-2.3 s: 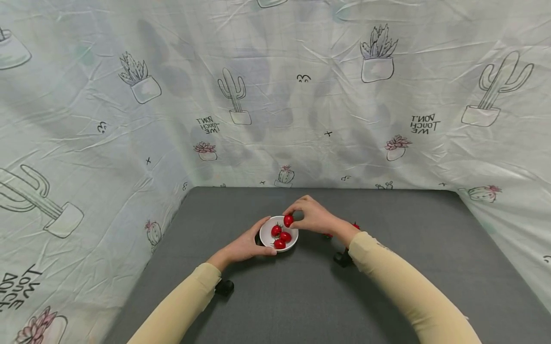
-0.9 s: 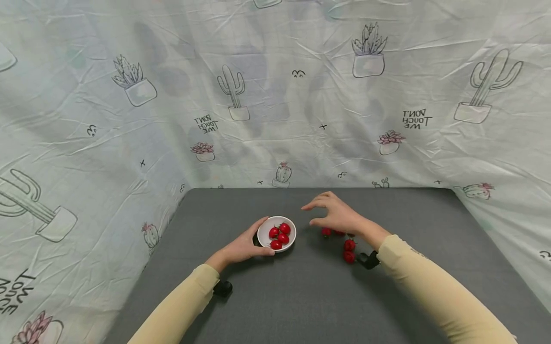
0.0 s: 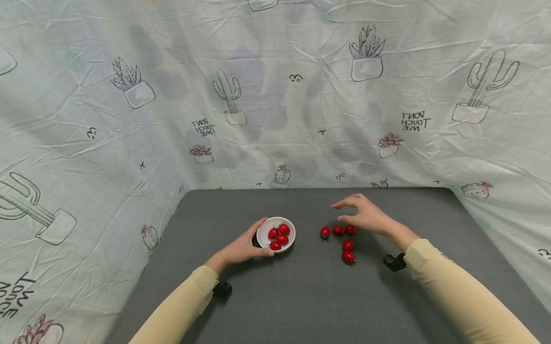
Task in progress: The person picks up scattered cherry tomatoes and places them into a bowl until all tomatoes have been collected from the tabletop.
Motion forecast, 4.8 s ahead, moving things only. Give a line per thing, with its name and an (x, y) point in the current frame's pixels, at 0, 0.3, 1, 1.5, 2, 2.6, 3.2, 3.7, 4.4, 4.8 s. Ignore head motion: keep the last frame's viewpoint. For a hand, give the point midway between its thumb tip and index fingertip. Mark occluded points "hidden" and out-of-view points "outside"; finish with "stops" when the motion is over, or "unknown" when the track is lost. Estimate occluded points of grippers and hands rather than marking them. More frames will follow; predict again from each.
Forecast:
red cherry tomato: (351, 229) (351, 229) (351, 229) (351, 229) (353, 230) (354, 229) (345, 213) (318, 210) (285, 217) (272, 226)
right hand: (334, 215) (341, 215) (348, 226) (347, 229) (350, 231) (352, 230) (342, 215) (315, 212) (282, 219) (270, 229)

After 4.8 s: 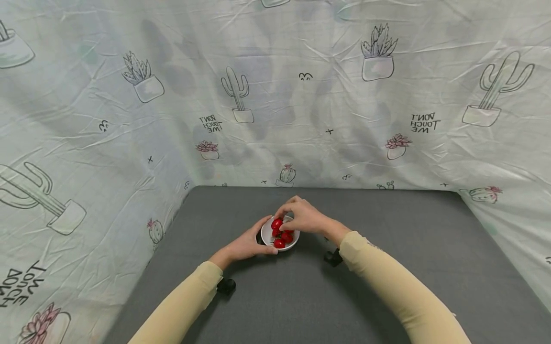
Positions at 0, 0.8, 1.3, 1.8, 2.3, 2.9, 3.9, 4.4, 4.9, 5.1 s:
red cherry tomato: (277, 224) (269, 235) stops
right hand: (274, 226) (276, 226) (286, 221) (304, 218) (316, 217) (334, 222) (344, 227) (343, 229) stops

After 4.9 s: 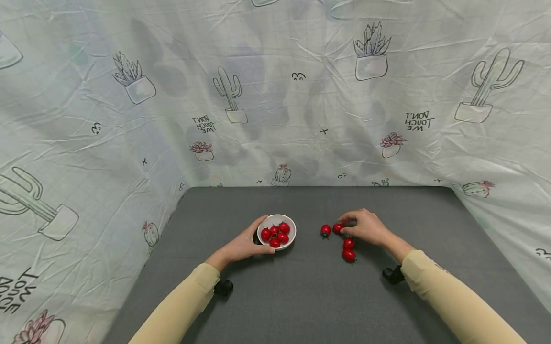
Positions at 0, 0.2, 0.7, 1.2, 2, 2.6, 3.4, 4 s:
red cherry tomato: (338, 228) (338, 228) (338, 228) (338, 218) (310, 211) (292, 217) (284, 234) (278, 232)
right hand: (338, 228) (338, 228) (337, 229) (337, 220) (309, 211) (290, 218) (283, 234) (290, 226)

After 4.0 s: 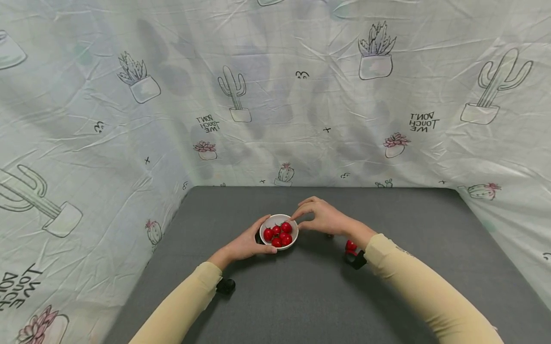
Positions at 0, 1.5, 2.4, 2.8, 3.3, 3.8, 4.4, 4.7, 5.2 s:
red cherry tomato: (328, 230) (328, 230) (328, 230) (327, 228) (327, 227) (327, 228) (321, 222) (316, 219) (305, 216)
right hand: (293, 225) (320, 219) (326, 229) (325, 230) (325, 230) (325, 231) (318, 225) (313, 222) (301, 219)

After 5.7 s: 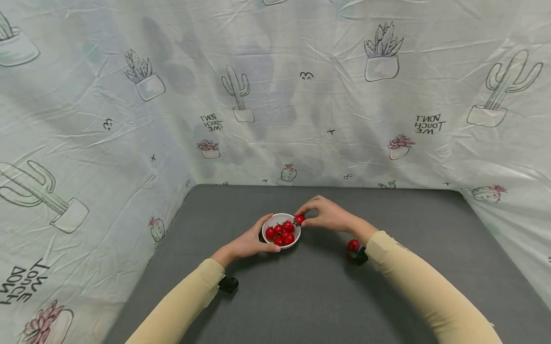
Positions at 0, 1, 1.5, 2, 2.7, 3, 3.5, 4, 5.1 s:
red cherry tomato: (300, 219) (290, 226) (294, 230) stops
right hand: (296, 222) (287, 225) (290, 223) (301, 222) (322, 225) (330, 227) (342, 236) (351, 244) (353, 249)

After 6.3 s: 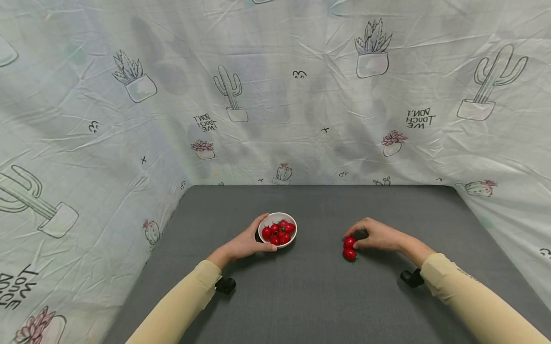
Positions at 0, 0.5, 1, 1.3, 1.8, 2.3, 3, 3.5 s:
red cherry tomato: (350, 242) (348, 235) (342, 223) (332, 217) (307, 209) (291, 211) (278, 215) (271, 224)
right hand: (348, 243) (347, 236) (340, 225) (329, 219) (304, 211) (288, 213) (274, 219) (274, 216)

